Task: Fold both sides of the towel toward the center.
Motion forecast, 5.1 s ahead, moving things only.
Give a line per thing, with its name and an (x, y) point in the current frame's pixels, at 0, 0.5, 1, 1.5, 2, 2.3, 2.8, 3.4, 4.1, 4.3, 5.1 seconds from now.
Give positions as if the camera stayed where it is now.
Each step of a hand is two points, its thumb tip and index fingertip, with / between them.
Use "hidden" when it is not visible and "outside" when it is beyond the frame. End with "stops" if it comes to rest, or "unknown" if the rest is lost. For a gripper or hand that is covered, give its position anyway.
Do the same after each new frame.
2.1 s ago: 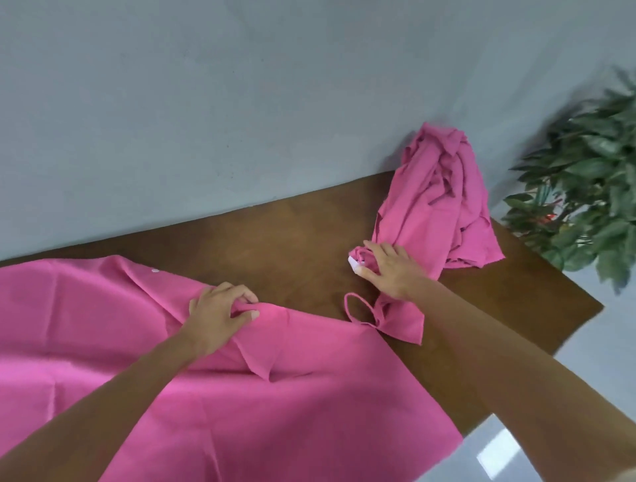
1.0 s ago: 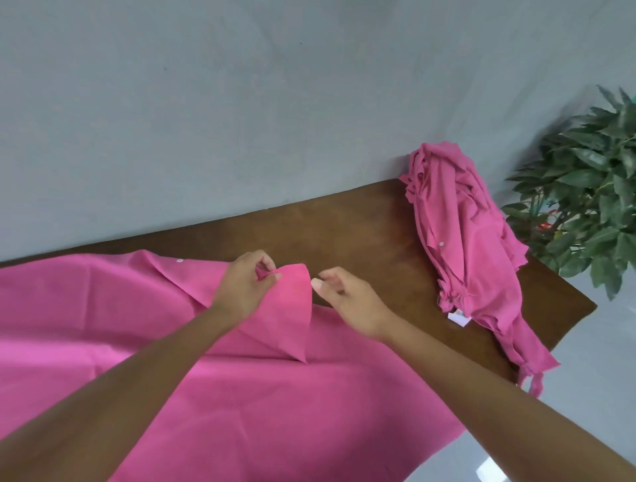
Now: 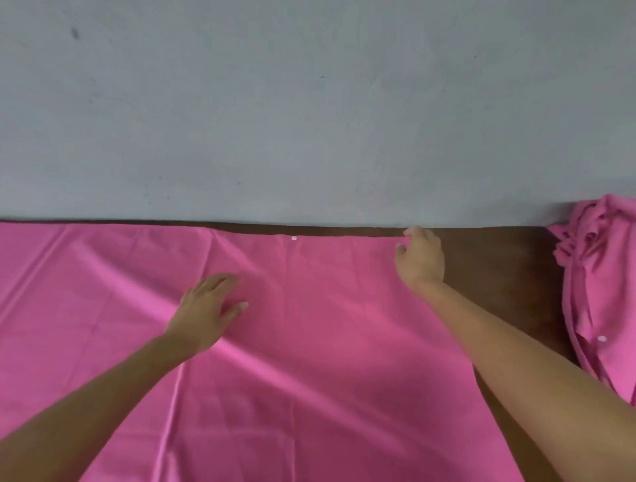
large flat pink towel: (204, 393) (204, 369) (199, 367) (266, 388) (266, 388) (266, 388) (266, 388) (321, 425) outside outside outside
left hand: (242, 306)/(238, 280) (253, 285)/(243, 255) (256, 281)/(247, 254) (350, 349)/(345, 309) (390, 384)/(395, 341) (390, 387)/(394, 341) (414, 369)/(414, 349) (455, 341)/(456, 339) (422, 333)/(423, 336) (384, 334)/(387, 343) (180, 384)/(172, 383)
right hand: (402, 246)/(407, 237) (365, 260)/(386, 244) (369, 256)/(388, 241) (394, 348)/(404, 318) (472, 477)/(478, 430) outside outside outside outside outside outside

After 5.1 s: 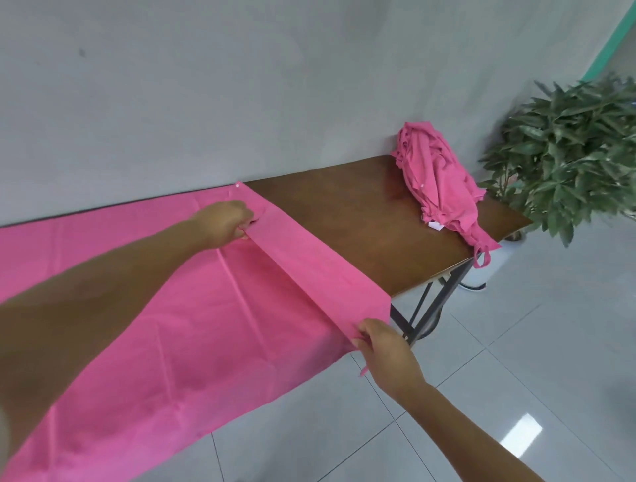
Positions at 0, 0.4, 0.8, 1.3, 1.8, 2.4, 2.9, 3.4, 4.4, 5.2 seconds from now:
large flat pink towel: (164, 333) (88, 325) outside outside outside outside outside outside outside outside
left hand: (239, 233)/(236, 231) (204, 229)/(199, 227) (170, 231)/(162, 223) (88, 220)/(83, 218) outside outside outside outside outside outside
right hand: (358, 339)/(366, 347) (325, 355)/(326, 366) (260, 371)/(258, 384) (164, 407)/(164, 428) outside outside outside outside outside outside

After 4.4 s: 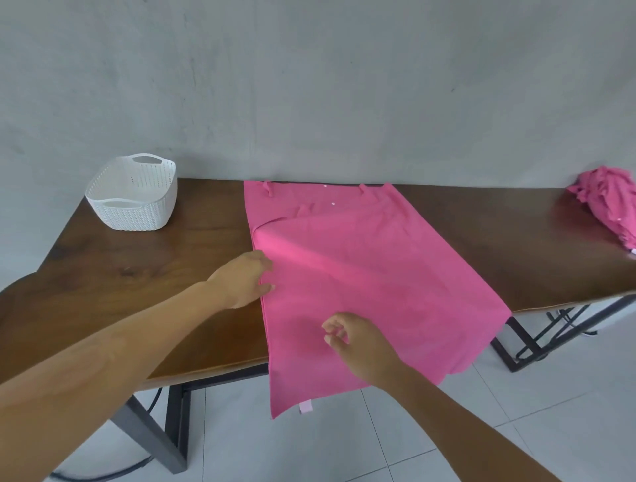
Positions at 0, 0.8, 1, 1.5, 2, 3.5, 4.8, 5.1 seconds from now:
large flat pink towel: (363, 278) (360, 261) (360, 253) (360, 244) (361, 236) (338, 211) (350, 221) (350, 233)
left hand: (271, 284)/(268, 267) (314, 230)/(306, 209) (323, 231)/(312, 220) (335, 227)/(317, 231) (313, 209)/(307, 215) (255, 184)/(255, 184) (264, 201)/(265, 207) (266, 202)/(266, 207)
right hand: (330, 335)/(324, 329) (367, 238)/(361, 235) (366, 224)/(360, 222) (353, 221)/(348, 217) (354, 222)/(349, 223) (283, 179)/(276, 178) (331, 176)/(328, 177) (364, 195)/(359, 193)

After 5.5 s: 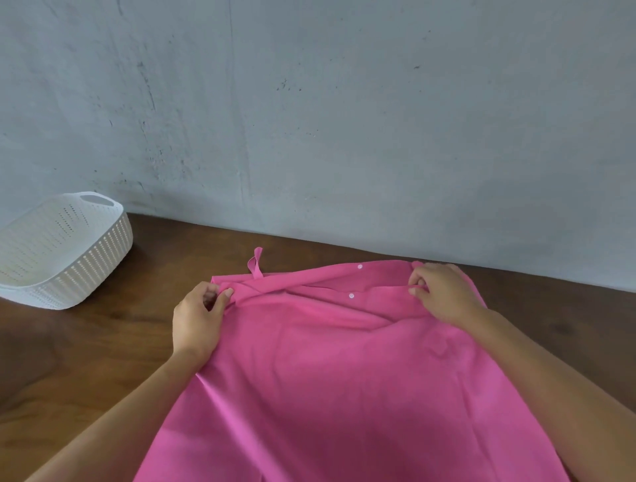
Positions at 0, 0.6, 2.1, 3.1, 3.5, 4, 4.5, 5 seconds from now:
large flat pink towel: (348, 398) (339, 424) (341, 417) (343, 432) (339, 439) (328, 466) outside outside
left hand: (229, 291)/(226, 300) (229, 291)/(224, 299) (229, 288)/(224, 298) (187, 256)/(181, 265) (175, 270)/(171, 277) (153, 272)/(147, 280) (42, 315)/(32, 326) outside
right hand: (413, 290)/(414, 292) (394, 373)/(397, 382) (476, 284)/(457, 279) (534, 333)/(524, 326) (523, 326)/(518, 332) (536, 341)/(532, 346) (597, 456)/(563, 434) outside

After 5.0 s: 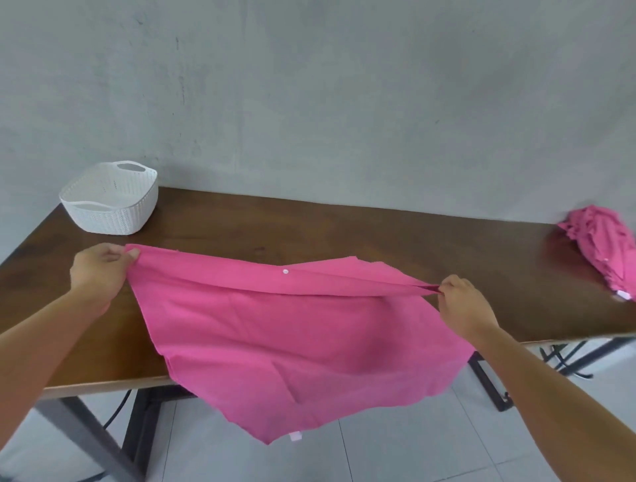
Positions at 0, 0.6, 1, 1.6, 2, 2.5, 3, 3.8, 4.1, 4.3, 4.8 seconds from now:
large flat pink towel: (298, 343) (332, 425) outside outside outside (374, 450) (340, 371) (349, 323) (349, 305) (345, 293) (330, 259)
left hand: (140, 249)/(135, 254) (158, 302)/(158, 304) (180, 358)/(178, 358) (197, 411)/(192, 402) (177, 407)/(168, 395) (180, 360)/(183, 354) (184, 330)/(192, 326) (225, 263)/(223, 262) (231, 244)/(231, 242) (232, 234)/(232, 231) (232, 205)/(231, 204)
right hand: (448, 299)/(445, 301) (497, 356)/(507, 373) (558, 406)/(563, 419) (601, 436)/(602, 444) (565, 411)/(566, 403) (507, 350)/(501, 356) (468, 325)/(464, 329) (435, 272)/(433, 272) (425, 256)/(425, 256) (418, 247)/(418, 247) (402, 226)/(403, 224)

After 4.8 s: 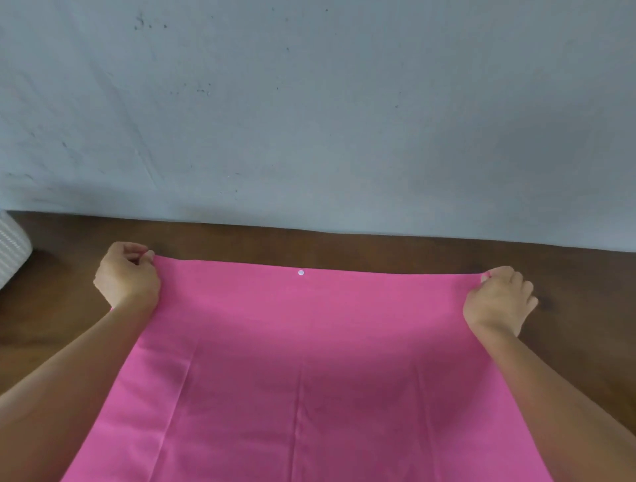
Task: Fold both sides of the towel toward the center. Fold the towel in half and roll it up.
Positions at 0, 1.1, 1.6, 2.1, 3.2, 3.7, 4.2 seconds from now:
large flat pink towel: (303, 388) (297, 340) (297, 414) (297, 414) (297, 414) outside outside
left hand: (147, 255)/(145, 251) (167, 223)/(161, 216) (275, 297)/(264, 279) (366, 381)/(345, 332) (446, 406)/(441, 374) (534, 429)/(546, 424) (513, 404)/(525, 416)
right hand: (491, 287)/(493, 281) (462, 243)/(474, 236) (446, 299)/(465, 277) (485, 421)/(506, 374) outside outside outside

